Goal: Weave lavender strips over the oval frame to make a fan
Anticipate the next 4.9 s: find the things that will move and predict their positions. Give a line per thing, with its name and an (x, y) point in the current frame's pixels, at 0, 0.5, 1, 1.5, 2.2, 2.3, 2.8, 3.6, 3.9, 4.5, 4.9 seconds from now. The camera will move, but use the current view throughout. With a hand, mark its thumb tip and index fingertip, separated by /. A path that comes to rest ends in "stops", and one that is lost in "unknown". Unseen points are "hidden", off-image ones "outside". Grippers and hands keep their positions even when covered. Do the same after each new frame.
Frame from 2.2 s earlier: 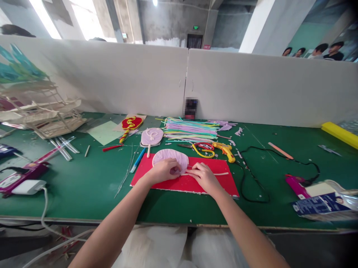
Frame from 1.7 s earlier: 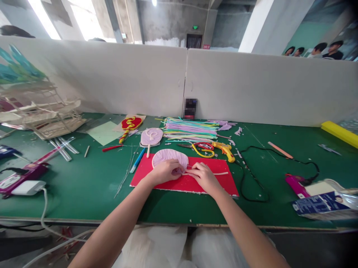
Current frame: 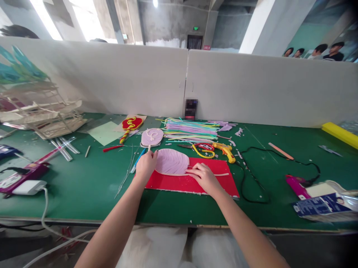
lavender woven oval fan: (171, 162) (177, 155) (180, 157) (181, 160) (192, 145) (190, 145) (188, 147) (182, 150) (180, 151) (186, 162) (186, 164)
cream pipe cleaner strip: (192, 175) (194, 174) (195, 183) (192, 193) (178, 183) (177, 183) (174, 186) (176, 188) (174, 188) (167, 197) (167, 198)
left hand: (157, 151)/(156, 159) (166, 155)/(165, 149) (167, 153)/(168, 149) (167, 151)/(169, 151) (176, 159)/(177, 157) (177, 160)/(177, 158) (177, 158)/(176, 159) (170, 150)/(170, 155) (175, 156)/(177, 157) (179, 164)/(181, 166) (178, 161)/(180, 165)
right hand: (190, 174)/(185, 170) (191, 173)/(188, 169) (200, 163)/(200, 161) (189, 162)/(187, 161) (194, 152)/(194, 148) (192, 152)/(193, 148) (190, 153)/(191, 149) (187, 157)/(187, 150) (187, 155)/(186, 149) (202, 148)/(196, 152) (201, 148)/(196, 153)

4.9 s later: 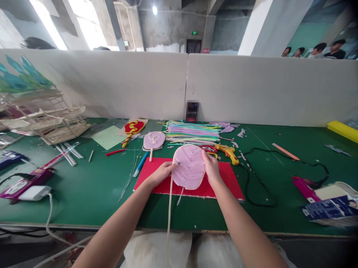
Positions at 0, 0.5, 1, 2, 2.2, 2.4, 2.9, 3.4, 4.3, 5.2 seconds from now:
lavender woven oval fan: (189, 167) (189, 169) (182, 157) (176, 154) (177, 156) (176, 160) (176, 160) (173, 159) (175, 158) (175, 150)
yellow hot glue gun: (229, 151) (229, 151) (229, 151) (229, 151) (229, 151) (229, 151) (226, 150) (233, 146) (212, 145) (213, 144)
cream pipe cleaner strip: (170, 203) (169, 203) (172, 195) (203, 166) (205, 165) (203, 162) (200, 166) (205, 167) (202, 168) (199, 148)
left hand: (181, 164)/(183, 168) (181, 165)/(182, 169) (174, 157)/(177, 159) (164, 152)/(164, 153) (163, 155)/(162, 152) (164, 158)/(162, 159) (166, 158)/(165, 157) (199, 161)/(202, 155) (182, 168)/(189, 163) (181, 157)/(190, 151)
right hand: (203, 151)/(199, 155) (202, 152)/(199, 156) (193, 158)/(192, 149) (204, 151)/(197, 152) (205, 151)/(201, 150) (206, 154)/(204, 152) (226, 152)/(231, 152) (232, 151)/(238, 153) (210, 154)/(217, 151) (212, 154)/(218, 150)

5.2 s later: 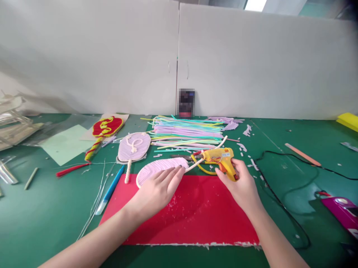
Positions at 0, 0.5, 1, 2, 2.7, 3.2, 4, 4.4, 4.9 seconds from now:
yellow hot glue gun: (222, 158) (222, 157) (234, 155) (221, 162) (223, 163) (220, 164) stops
cream pipe cleaner strip: (198, 162) (197, 161) (206, 180) (200, 174) stops
left hand: (172, 182)/(186, 171) (173, 183)/(183, 177) (173, 187)/(182, 187) (167, 181)/(178, 173) (169, 184)/(178, 180) stops
right hand: (217, 171)/(225, 161) (218, 170)/(225, 161) (226, 168)/(235, 158) (220, 176)/(227, 165) (221, 177)/(231, 166) (220, 177)/(228, 168) (221, 178)/(226, 169) (221, 177)/(226, 168) (223, 176)/(227, 167)

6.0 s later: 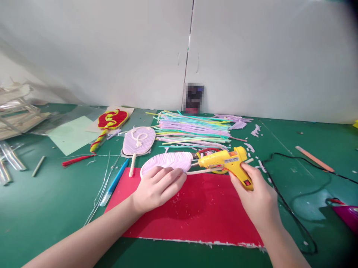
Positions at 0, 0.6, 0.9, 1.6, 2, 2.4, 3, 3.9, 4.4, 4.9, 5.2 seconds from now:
lavender woven oval fan: (167, 164) (167, 164) (166, 164) (166, 164) (166, 164) (166, 164) (166, 164) (165, 164) (166, 165) (175, 188) (172, 194)
yellow hot glue gun: (230, 162) (230, 161) (233, 160) (230, 161) (228, 162) (227, 162) (227, 162) (226, 161) (237, 158) (283, 159) (253, 176)
cream pipe cleaner strip: (206, 170) (206, 170) (207, 171) (207, 170) (206, 170) (206, 170) (206, 169) (206, 169) (209, 171) (227, 225) (223, 249)
left hand: (176, 182)/(185, 177) (177, 180)/(186, 177) (178, 181)/(186, 177) (177, 181)/(186, 177) (177, 181)/(185, 176) (176, 181)/(185, 176) (176, 180)/(185, 175) (177, 180)/(185, 176) (179, 182)/(188, 177) (184, 219)/(191, 216) (170, 225)/(183, 227)
right hand: (234, 175)/(239, 165) (232, 174)/(239, 165) (226, 173)/(242, 163) (226, 175)/(236, 166) (229, 175)/(234, 167) (229, 175)/(234, 167) (230, 175)/(233, 167) (230, 176)/(232, 167) (227, 172)/(238, 165) (273, 170)/(281, 171) (251, 184)/(259, 181)

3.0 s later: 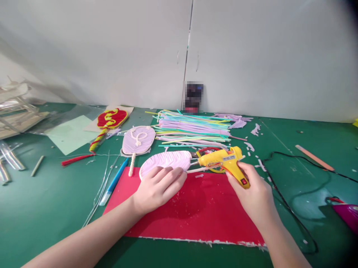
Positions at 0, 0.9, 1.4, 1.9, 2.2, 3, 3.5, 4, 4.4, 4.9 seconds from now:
lavender woven oval fan: (166, 163) (165, 163) (165, 164) (174, 187) (171, 193) (172, 191) stops
yellow hot glue gun: (227, 161) (225, 160) (236, 157) (283, 158) (253, 174) (255, 180) stops
cream pipe cleaner strip: (205, 168) (206, 168) (208, 170) (227, 224) (222, 248) (202, 241) (204, 230) (200, 216) stops
left hand: (175, 179)/(184, 175) (176, 180)/(185, 175) (178, 181)/(187, 177) (184, 219)/(191, 215) (170, 225)/(183, 226) (178, 227)/(180, 224) (179, 225)/(179, 225) (179, 224)/(181, 223) (178, 223)/(180, 223) (183, 222)/(186, 220)
right hand: (229, 174)/(233, 166) (230, 175)/(232, 166) (227, 171)/(238, 164) (272, 168)/(281, 170) (251, 183)/(258, 180) (213, 246)/(210, 250) (216, 229)/(211, 233) (209, 213)/(205, 214) (206, 216)/(204, 219) (204, 216)/(202, 217)

